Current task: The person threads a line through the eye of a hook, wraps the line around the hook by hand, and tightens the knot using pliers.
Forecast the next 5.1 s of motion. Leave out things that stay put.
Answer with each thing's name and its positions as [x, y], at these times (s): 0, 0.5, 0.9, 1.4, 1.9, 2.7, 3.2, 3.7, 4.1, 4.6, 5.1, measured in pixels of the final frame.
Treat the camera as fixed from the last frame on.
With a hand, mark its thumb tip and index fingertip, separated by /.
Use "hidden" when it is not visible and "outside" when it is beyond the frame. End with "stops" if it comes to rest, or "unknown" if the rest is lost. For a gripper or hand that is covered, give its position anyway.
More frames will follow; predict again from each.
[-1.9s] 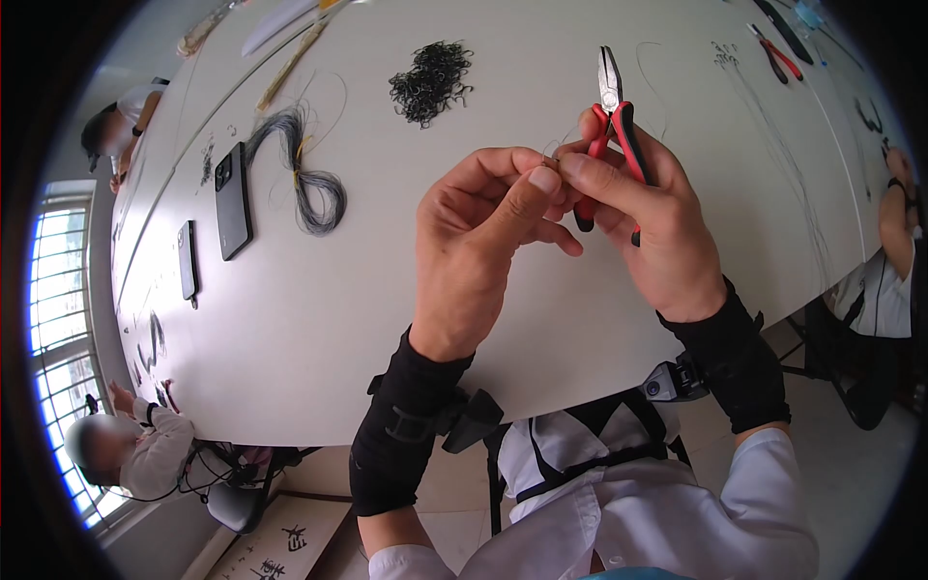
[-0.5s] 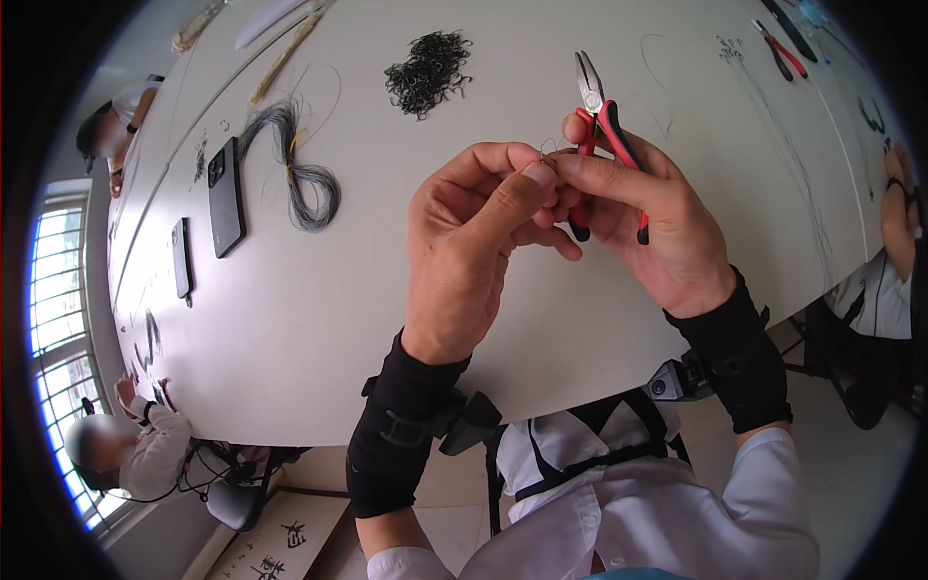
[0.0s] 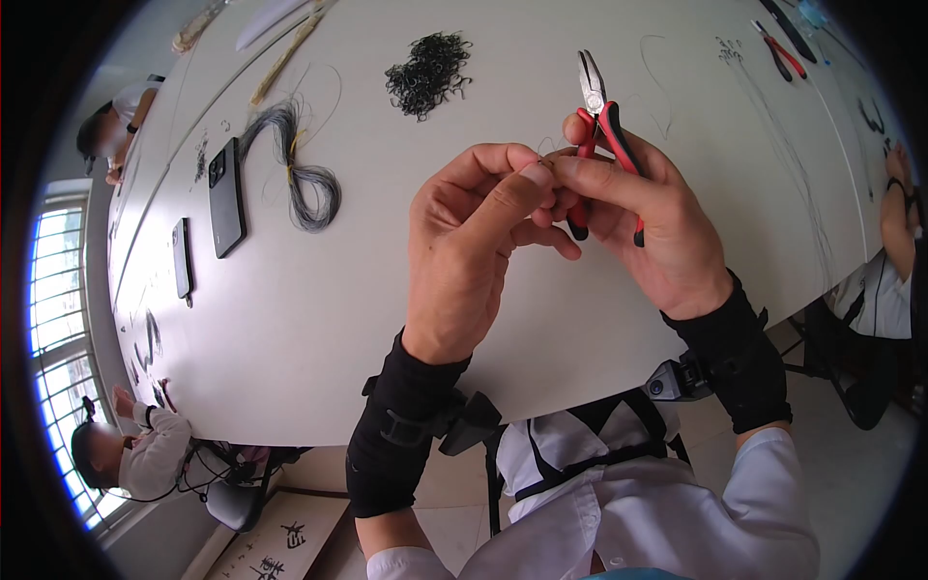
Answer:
red and black flat-nose pliers: [600, 122] [601, 120] [631, 113] [636, 132] [639, 128] [621, 114] [603, 120] [593, 125] [590, 127] [583, 130] [583, 133]
thin fishing line strand: [547, 142] [549, 143] [552, 132] [564, 131] [564, 130] [561, 137] [556, 139] [552, 143] [552, 145] stops
left hand: [530, 170]/[546, 167] [524, 167]/[541, 161] [521, 160]/[551, 158] [533, 167]/[549, 164] [534, 167]/[551, 161] [538, 162]/[559, 161] [550, 168]/[561, 169] [533, 164]/[555, 169] [535, 167]/[560, 172] stops
right hand: [574, 156]/[567, 149] [571, 157]/[567, 150] [576, 148]/[583, 130] [570, 174]/[590, 132] [570, 173]/[591, 130] [587, 154]/[581, 144] [591, 151]/[573, 149] [588, 154]/[567, 153] [588, 153]/[567, 159] [579, 160]/[563, 164] [574, 162]/[564, 174]

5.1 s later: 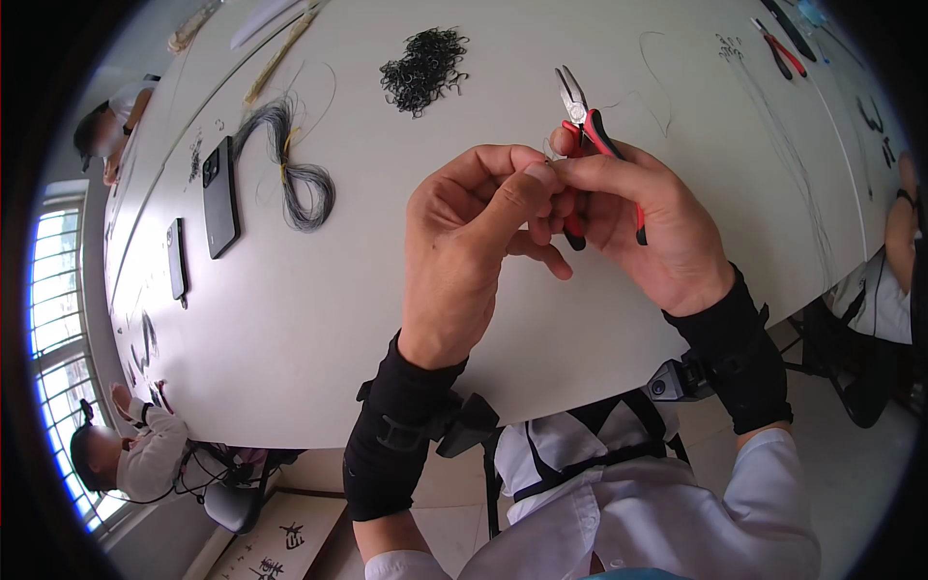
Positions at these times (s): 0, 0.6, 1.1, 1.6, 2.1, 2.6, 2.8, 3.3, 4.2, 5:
red and black flat-nose pliers: [583, 129] [582, 132] [581, 132] [583, 131] [593, 125] [599, 122] [600, 122] [551, 162] [555, 164] [569, 213]
small black fishing hook: [551, 162] [546, 161] [546, 160] [542, 165] [545, 157] [547, 159] [546, 155] [491, 131] [499, 137] [488, 134]
thin fishing line strand: [550, 148] [544, 145] [542, 144] [544, 145] [546, 141] [550, 137] [550, 138] [566, 116] [568, 118] [557, 122]
left hand: [538, 168]/[550, 175] [514, 158]/[545, 170] [525, 162]/[549, 173] [517, 158]/[543, 176] [535, 166]/[553, 173] [531, 162]/[555, 168] [532, 158]/[554, 170] [493, 138]/[493, 144] [499, 146]/[495, 151] [466, 135]/[491, 144]
right hand: [575, 158]/[564, 171] [574, 160]/[565, 174] [570, 158]/[567, 173] [569, 167]/[559, 180] [573, 159]/[563, 158] [573, 155]/[567, 154] [572, 157]/[566, 157] [556, 176]/[565, 200] [559, 178]/[567, 200] [574, 242]/[579, 205]

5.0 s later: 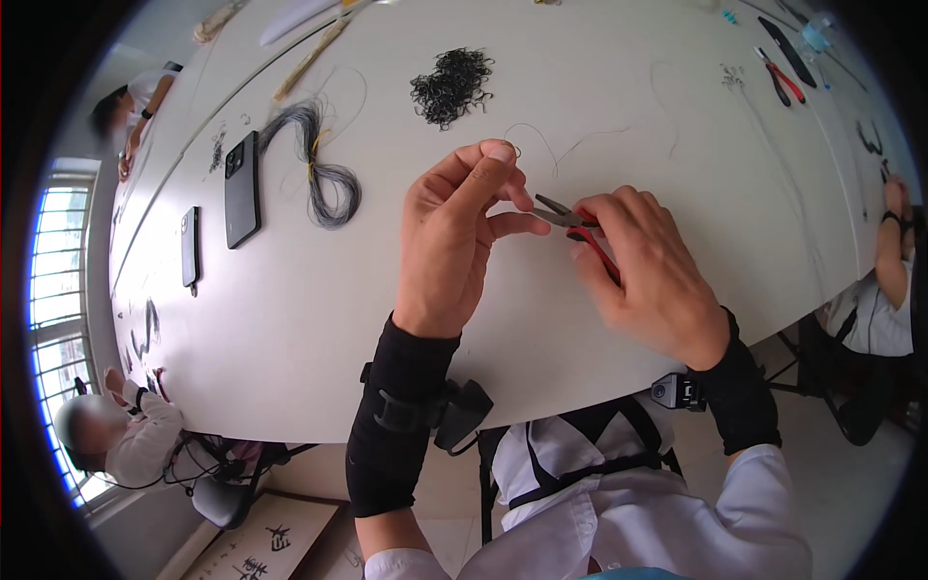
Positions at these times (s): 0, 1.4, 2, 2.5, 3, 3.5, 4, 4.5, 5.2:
red and black flat-nose pliers: [581, 226] [606, 257] stops
small black fishing hook: [516, 151] [601, 199] [609, 206] [610, 220] [618, 228] [620, 227] [543, 163] hidden hidden
thin fishing line strand: [577, 144] [618, 165] [644, 219] [643, 275] [640, 278] [640, 276] [669, 220] [845, 148] [816, 124]
left hand: [498, 149]/[518, 159] [580, 206]/[579, 194] [581, 215]/[577, 196] [596, 231]/[606, 206] [597, 232]/[602, 220] [598, 234]/[604, 218] [537, 169]/[533, 167] [559, 182]/[558, 178] [553, 177]/[549, 176]
right hand: [585, 252]/[591, 219] [630, 201]/[610, 196] [666, 210]/[654, 167] [636, 229]/[632, 222] [637, 232]/[631, 230] [639, 229]/[630, 228] [807, 307]/[786, 318] unknown

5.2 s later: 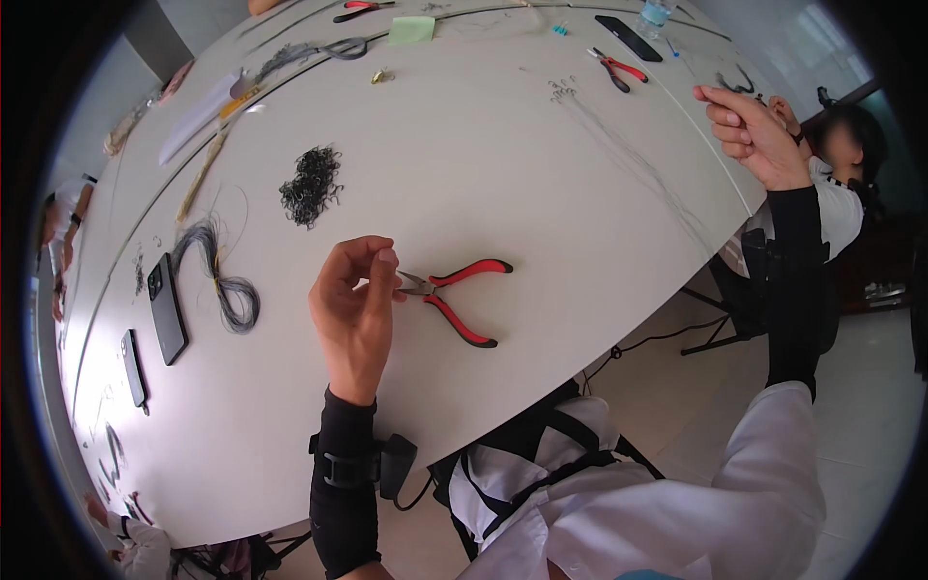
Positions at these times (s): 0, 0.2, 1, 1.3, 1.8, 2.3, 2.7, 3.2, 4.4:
thin fishing line strand: [638, 99] [642, 125] hidden hidden hidden hidden hidden hidden hidden
left hand: [387, 249]/[389, 248] [388, 248]/[390, 247] [358, 245]/[360, 238] [278, 307]/[277, 292] [206, 366]/[203, 358] [178, 354]/[198, 373] [208, 373]/[205, 393] [176, 319]/[175, 317] [190, 329]/[185, 297]
right hand: [710, 86]/[692, 94] [722, 142]/[700, 147] [653, 222]/[653, 192] [373, 305]/[379, 279] [241, 304]/[262, 290] [246, 288]/[258, 285] [246, 293]/[258, 292] [252, 296]/[263, 292] [267, 336]/[263, 324]

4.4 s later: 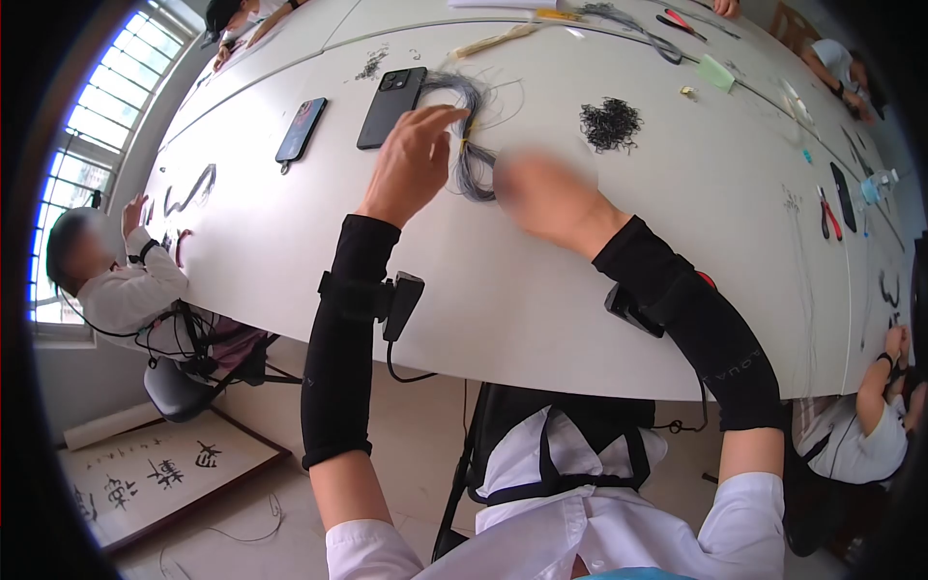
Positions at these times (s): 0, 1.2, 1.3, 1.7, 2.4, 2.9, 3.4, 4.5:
thin fishing line strand: [494, 162] [649, 120] [719, 115] [708, 171] [736, 190] [694, 209] [659, 184] [689, 244]
left hand: [446, 132]/[466, 107] [460, 144]/[473, 121] [451, 139]/[475, 117] [618, 273]/[664, 247] [727, 173]/[743, 187] [682, 180]/[675, 196] [675, 216]/[671, 218] [589, 129]/[583, 127]
right hand: [513, 195]/[516, 184] [732, 101]/[701, 94] [800, 96]/[775, 84] [726, 178]/[720, 180] [744, 192]/[731, 198] [728, 203]/[728, 187] [680, 186]/[665, 195] [718, 180]/[718, 194]

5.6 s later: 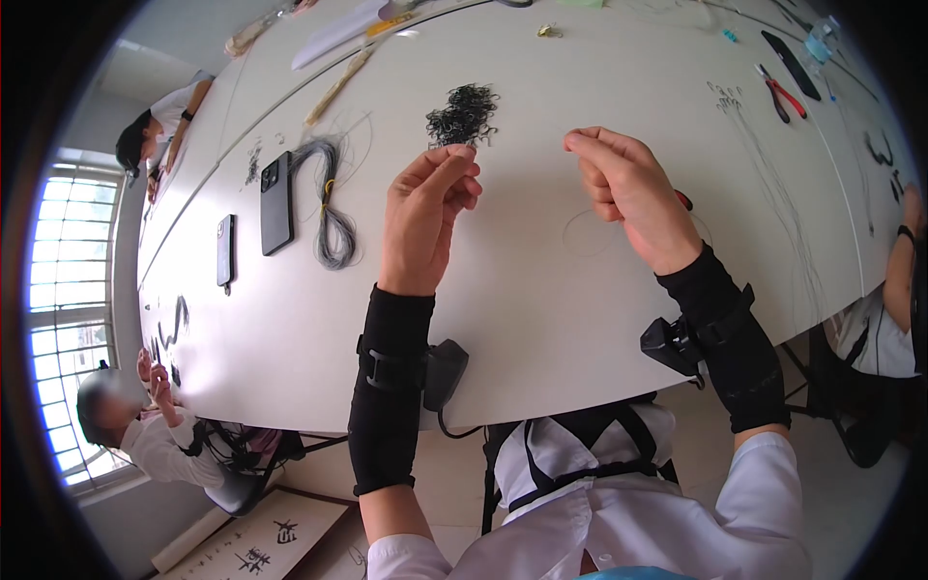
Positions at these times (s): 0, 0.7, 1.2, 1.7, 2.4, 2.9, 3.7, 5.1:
thin fishing line strand: [568, 226] [556, 238] [553, 238] [552, 238] [556, 235] [554, 235] [554, 236] [546, 241]
small black fishing hook: [473, 148] [532, 175] [521, 173] stops
left hand: [462, 154]/[473, 153] [525, 182]/[536, 188] [509, 178]/[521, 182] [512, 178]/[525, 181] [510, 181]/[524, 183] [513, 181]/[524, 184] [514, 181]/[525, 181] [516, 182]/[523, 194]
right hand: [572, 137]/[572, 158] [544, 168]/[538, 177] [538, 169]/[536, 185] [537, 182]/[536, 197] [540, 174]/[543, 185] [537, 172]/[539, 181] [539, 179]/[538, 191] [538, 177]/[531, 180]

